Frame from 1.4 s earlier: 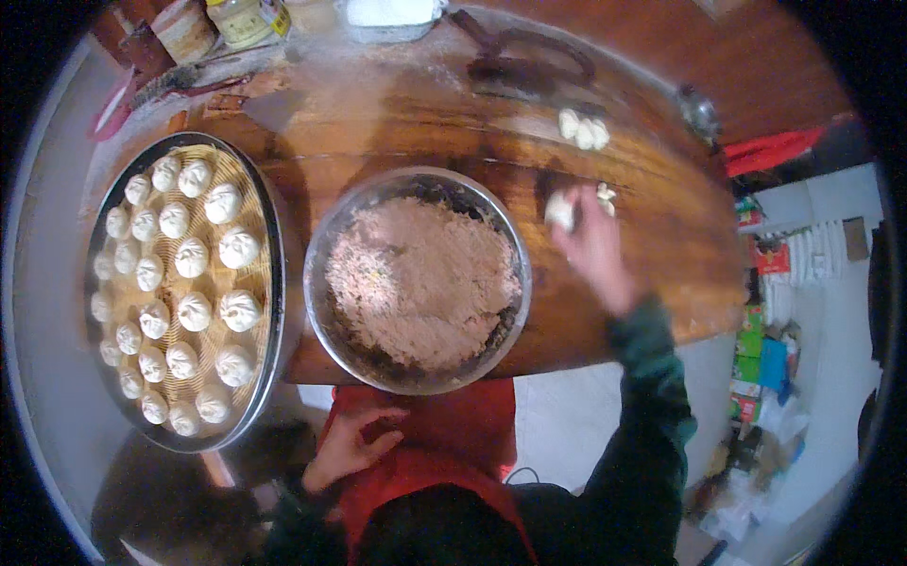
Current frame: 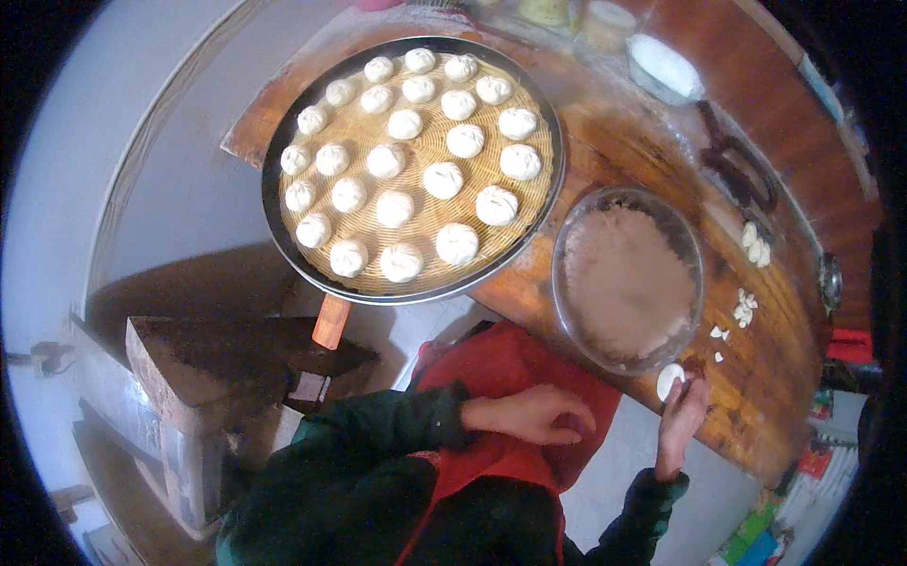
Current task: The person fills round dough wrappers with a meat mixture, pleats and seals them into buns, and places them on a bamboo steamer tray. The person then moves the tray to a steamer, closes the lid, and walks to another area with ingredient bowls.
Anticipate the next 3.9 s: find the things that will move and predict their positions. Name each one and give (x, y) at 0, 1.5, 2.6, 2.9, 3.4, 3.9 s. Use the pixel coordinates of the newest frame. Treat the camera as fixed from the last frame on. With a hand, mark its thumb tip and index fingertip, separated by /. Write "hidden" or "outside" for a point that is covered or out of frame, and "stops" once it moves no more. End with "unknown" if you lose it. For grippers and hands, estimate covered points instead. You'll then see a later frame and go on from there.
round dough wrapper / pleated bun: (670, 381) (603, 389) (589, 341) (591, 335) (584, 329) (591, 338)
metal fork: hidden (656, 302) (632, 319) (631, 315) (607, 301) (617, 303)
left hand: (580, 439)/(598, 422) (601, 385)/(602, 380) (591, 344)/(599, 340) (593, 339)/(601, 334) (587, 334)/(594, 333) (596, 341)/(602, 343)
right hand: (683, 379)/(690, 368) (678, 340)/(690, 328) (638, 327)/(640, 313) (638, 322)/(640, 309) (612, 305)/(611, 293) (621, 311)/(622, 298)

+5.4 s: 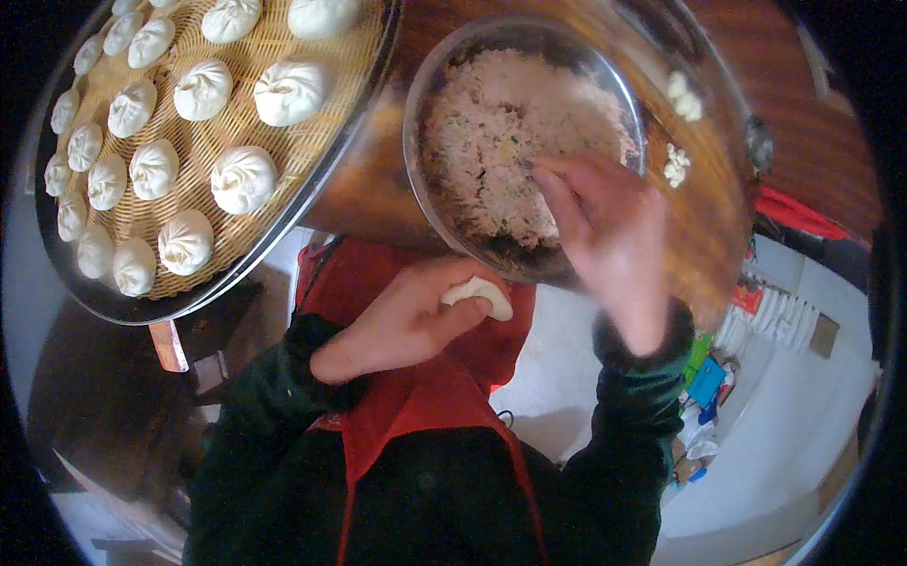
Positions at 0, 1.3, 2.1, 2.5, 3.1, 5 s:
round dough wrapper / pleated bun: (479, 296) (437, 305) (481, 306) (480, 297) (478, 311) (455, 318)
metal fork: (529, 167) (460, 311) (579, 189) (564, 218) (530, 264) (481, 316)
left hand: (486, 308)/(500, 298) (434, 314)/(459, 286) (493, 324)/(502, 289) (496, 323)/(498, 283) (485, 337)/(493, 299) (442, 313)/(466, 285)
right hand: (550, 181)/(547, 171) (469, 332)/(465, 327) (608, 191)/(606, 184) (573, 228)/(576, 212) (545, 280)/(542, 266) (497, 337)/(496, 330)

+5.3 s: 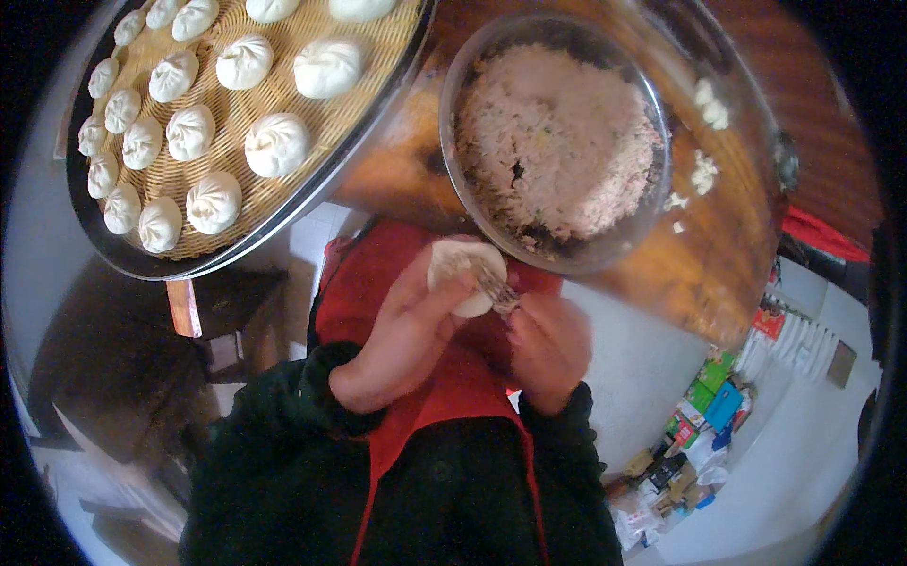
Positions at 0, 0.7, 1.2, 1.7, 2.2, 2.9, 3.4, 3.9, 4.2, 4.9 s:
round dough wrapper / pleated bun: (466, 276) (520, 277) (532, 291) (534, 302) (516, 328) (503, 318) (507, 316) (502, 323) (507, 327) (493, 317)
metal fork: (500, 293) (543, 276) (636, 213) hidden hidden hidden hidden hidden (634, 232) (634, 232)
left hand: (462, 266)/(480, 245) (516, 256)/(531, 233) (525, 285)/(542, 263) (545, 320)/(552, 268) (521, 332)/(543, 303) (509, 317)/(516, 299) (518, 319)/(531, 283) (499, 323)/(516, 311) (497, 324)/(516, 303) (495, 277)/(507, 309)
right hand: (508, 316)/(509, 310) (555, 302)/(555, 296) (646, 242)/(660, 222) (541, 322)/(543, 314) (537, 333)/(545, 321) (523, 325)/(530, 313) (528, 328)/(535, 313) (522, 328)/(528, 316) (520, 330)/(527, 316) (513, 324)/(520, 312)

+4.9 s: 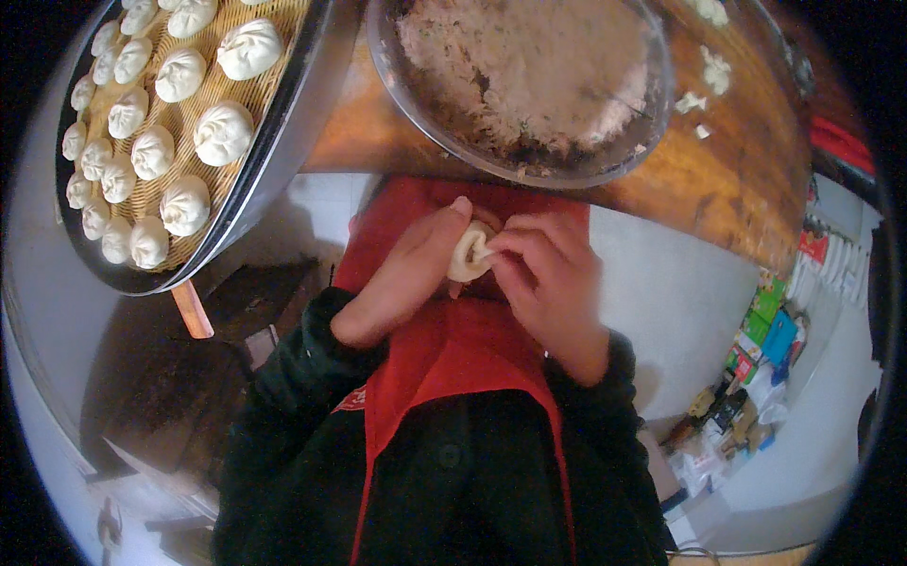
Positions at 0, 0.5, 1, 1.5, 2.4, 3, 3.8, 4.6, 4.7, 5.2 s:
round dough wrapper / pleated bun: (472, 253) (461, 262) (462, 264) (449, 265) (420, 250) hidden hidden hidden hidden hidden
left hand: (462, 203)/(494, 242) (457, 184)/(470, 219) (452, 202)/(483, 253) (438, 209)/(478, 248) (404, 166)/(455, 236) unknown
right hand: (500, 258)/(503, 241) (486, 264)/(489, 248) (481, 274)/(482, 262) (477, 274)/(479, 258) (516, 262)/(519, 259) (641, 158)/(668, 131) (648, 175)/(680, 131) (675, 183)/(694, 154) stops

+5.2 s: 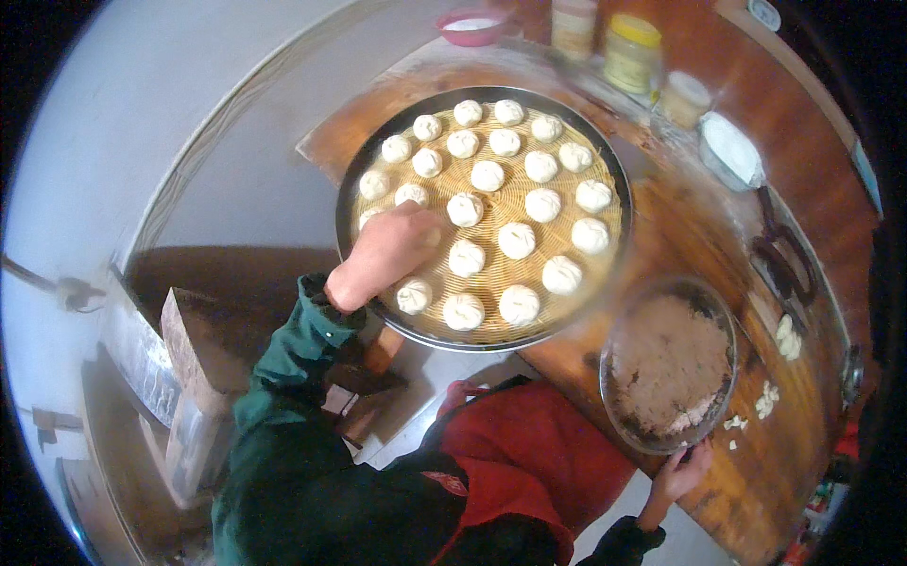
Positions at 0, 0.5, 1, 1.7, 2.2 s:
left hand: (430, 249)/(440, 225) (444, 253)/(443, 219) (469, 284)/(485, 245) (594, 531)/(606, 523) (724, 486)/(724, 481)
right hand: (684, 445)/(699, 437) (686, 445)/(700, 437) (690, 456)/(697, 450) (765, 430)/(794, 427) (811, 352)/(821, 348)

